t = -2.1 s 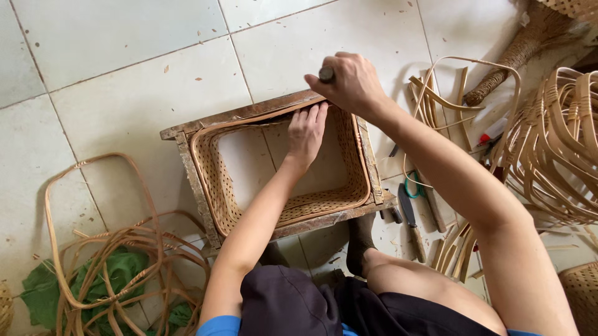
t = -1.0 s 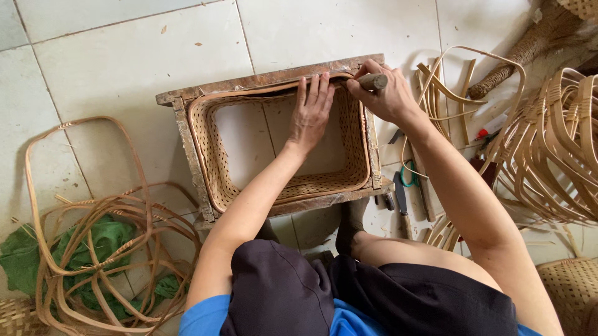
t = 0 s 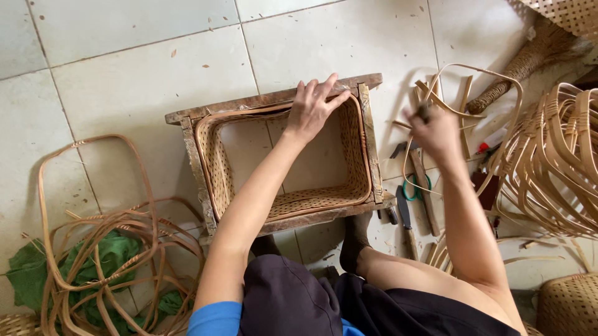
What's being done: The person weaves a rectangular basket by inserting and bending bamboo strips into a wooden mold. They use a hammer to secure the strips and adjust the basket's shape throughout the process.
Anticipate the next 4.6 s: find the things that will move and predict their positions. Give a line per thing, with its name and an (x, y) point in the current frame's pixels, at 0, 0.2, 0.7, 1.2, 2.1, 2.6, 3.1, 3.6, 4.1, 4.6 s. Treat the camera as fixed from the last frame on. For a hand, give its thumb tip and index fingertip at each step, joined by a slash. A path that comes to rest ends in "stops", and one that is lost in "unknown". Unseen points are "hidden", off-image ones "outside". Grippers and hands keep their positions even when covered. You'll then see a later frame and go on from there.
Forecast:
short tool with a round wooden handle: (424, 113) (394, 154) hidden hidden hidden hidden hidden hidden (362, 169) (362, 169)
left hand: (323, 98)/(347, 92) (326, 99)/(351, 93) (327, 96)/(352, 89) (303, 214)/(298, 211) (297, 220)/(294, 212) (293, 218)/(293, 209) (249, 185)/(237, 177) (205, 194)/(181, 180) (204, 211)/(191, 192) (201, 206)/(188, 192)
right hand: (406, 114)/(413, 129) (380, 137)/(394, 121) (364, 118)/(369, 123) (377, 183)/(376, 175) (320, 217)/(308, 206) (325, 219)/(306, 205) (323, 217)/(305, 205) (395, 162)/(394, 154) (390, 223)/(392, 217) (378, 215)/(384, 203)

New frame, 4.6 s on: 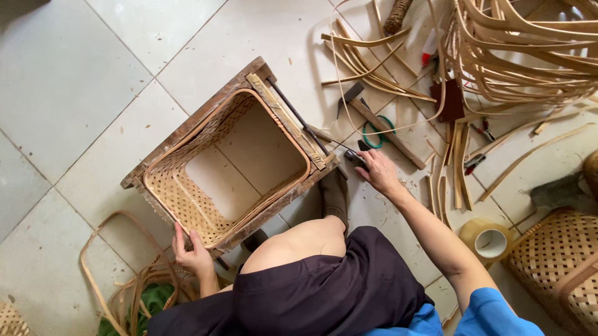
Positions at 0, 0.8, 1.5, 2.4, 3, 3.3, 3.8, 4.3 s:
dark-bladed knife with a wooden handle: (371, 161) (384, 150) (150, 149) (154, 165) (131, 141) (255, 71) (320, 138) (368, 187)
left hand: (193, 231)/(175, 224) (196, 213)/(185, 209) (198, 210)/(192, 211) (199, 212)/(193, 214) (197, 212)/(187, 212) (193, 191)/(167, 192) (175, 199)/(166, 194) (179, 204)/(162, 208)
right hand: (358, 169)/(359, 156) (381, 145)/(378, 133) (187, 184)/(181, 185) (193, 193)/(193, 180) (149, 186)/(148, 182) (263, 78)/(276, 78) (368, 181)/(374, 183) (363, 131)/(369, 120)

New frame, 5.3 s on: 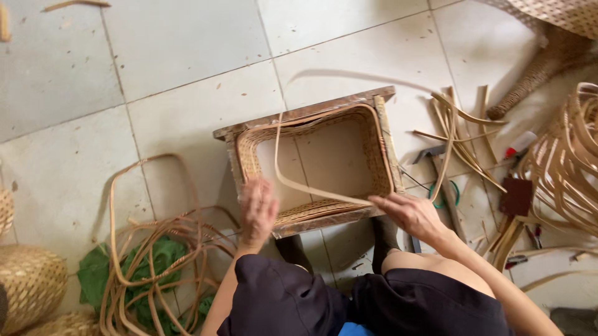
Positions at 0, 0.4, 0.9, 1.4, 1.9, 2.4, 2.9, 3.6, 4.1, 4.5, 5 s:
thin pale bamboo strip hoop: (366, 138) (329, 158) (322, 148) (319, 156) (310, 152) (311, 164) (313, 167) (310, 167) (313, 160) (315, 162) (317, 167)
left hand: (276, 197)/(268, 180) (280, 218)/(279, 210) (283, 230)/(270, 218) (282, 240)/(272, 224) (282, 242)/(270, 227) (283, 244)/(269, 228) (284, 238)/(271, 224) (290, 233)/(270, 222) (287, 238)/(273, 225) (285, 242)/(273, 224) (244, 155)/(234, 155)
right hand: (387, 209)/(373, 193) (373, 215)/(352, 203) (362, 197)/(345, 188) (359, 208)/(344, 198) (384, 120)/(383, 119) (388, 160)/(393, 146) (393, 217)/(380, 200) (380, 215)/(390, 197) (371, 140)/(353, 133) (320, 107)/(304, 107) (319, 145)/(311, 139)

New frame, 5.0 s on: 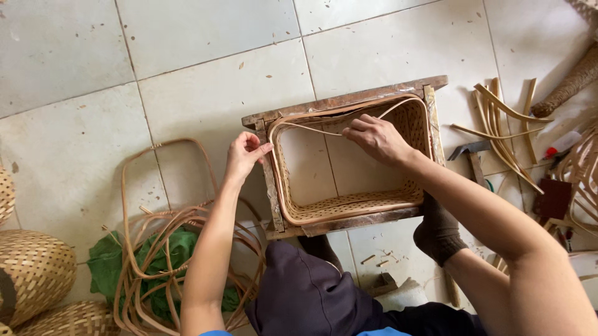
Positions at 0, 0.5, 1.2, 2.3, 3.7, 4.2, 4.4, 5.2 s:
thin pale bamboo strip hoop: (351, 161) (351, 161) (344, 167) stops
left hand: (270, 144)/(258, 144) (274, 144)/(259, 145) (345, 132)/(350, 123) (347, 133)/(343, 133) (358, 136)/(334, 103) (357, 133)/(333, 104) (355, 133)/(331, 108) (359, 125)/(332, 110)
right hand: (354, 136)/(345, 130) (353, 139)/(346, 134) (376, 128)/(368, 119) (431, 134)/(434, 131) (331, 232)/(330, 223) (325, 219)/(331, 214) (323, 217)/(327, 211) (331, 217)/(330, 213)

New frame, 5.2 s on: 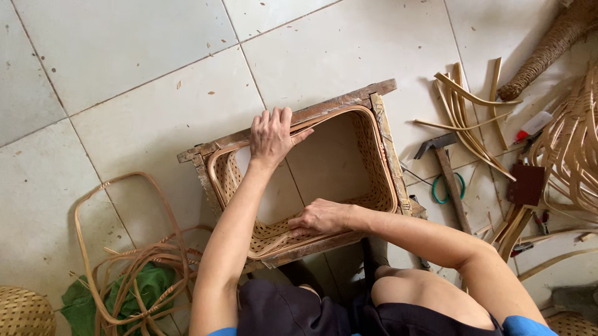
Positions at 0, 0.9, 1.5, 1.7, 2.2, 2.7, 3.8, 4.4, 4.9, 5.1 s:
thin pale bamboo strip hoop: (302, 182) (297, 179) (300, 182) (299, 182) (302, 179) (308, 168) (312, 169) (311, 168) (309, 167) (306, 170)
left hand: (314, 132)/(283, 118) (329, 220)/(325, 218) (292, 134)/(290, 132) (292, 136)/(290, 137) (295, 131)/(294, 132) (233, 210)/(218, 205) (241, 188)/(236, 189) (249, 209)/(244, 212) (260, 235)/(260, 228) (317, 247)/(303, 210)
right hand: (294, 236)/(295, 229) (381, 207)/(382, 203) (367, 117)/(367, 106) (368, 117)/(365, 110) (367, 110)/(366, 105) (369, 109)/(362, 96) (234, 228)/(239, 213) (297, 225)/(291, 217) (300, 223)/(300, 214) (323, 196)/(319, 189)

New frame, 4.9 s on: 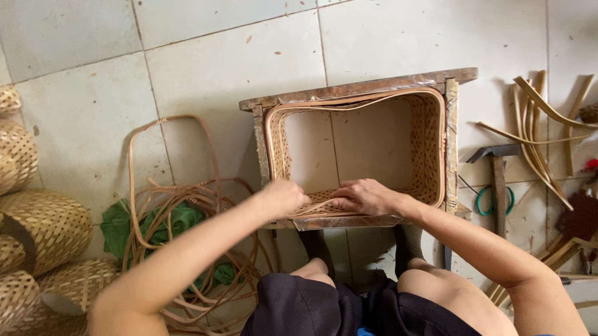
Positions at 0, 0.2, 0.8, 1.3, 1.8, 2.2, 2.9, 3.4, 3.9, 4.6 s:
left hand: (291, 207)/(293, 201) (345, 232)/(340, 193) (360, 227)/(357, 192) (361, 226)/(358, 195) (361, 227)/(358, 196) (361, 227)/(356, 197) (365, 225)/(357, 201) (366, 224)/(357, 202) (371, 138)/(355, 105) (375, 118)/(353, 91)
right hand: (336, 204)/(335, 196) (366, 182)/(361, 176) (266, 161)/(279, 161) (276, 160)/(287, 159) (276, 163)/(287, 173) (270, 162)/(278, 167) (278, 165)/(288, 166) (272, 166)/(284, 173) (272, 173)/(279, 168) (276, 181)/(266, 173)

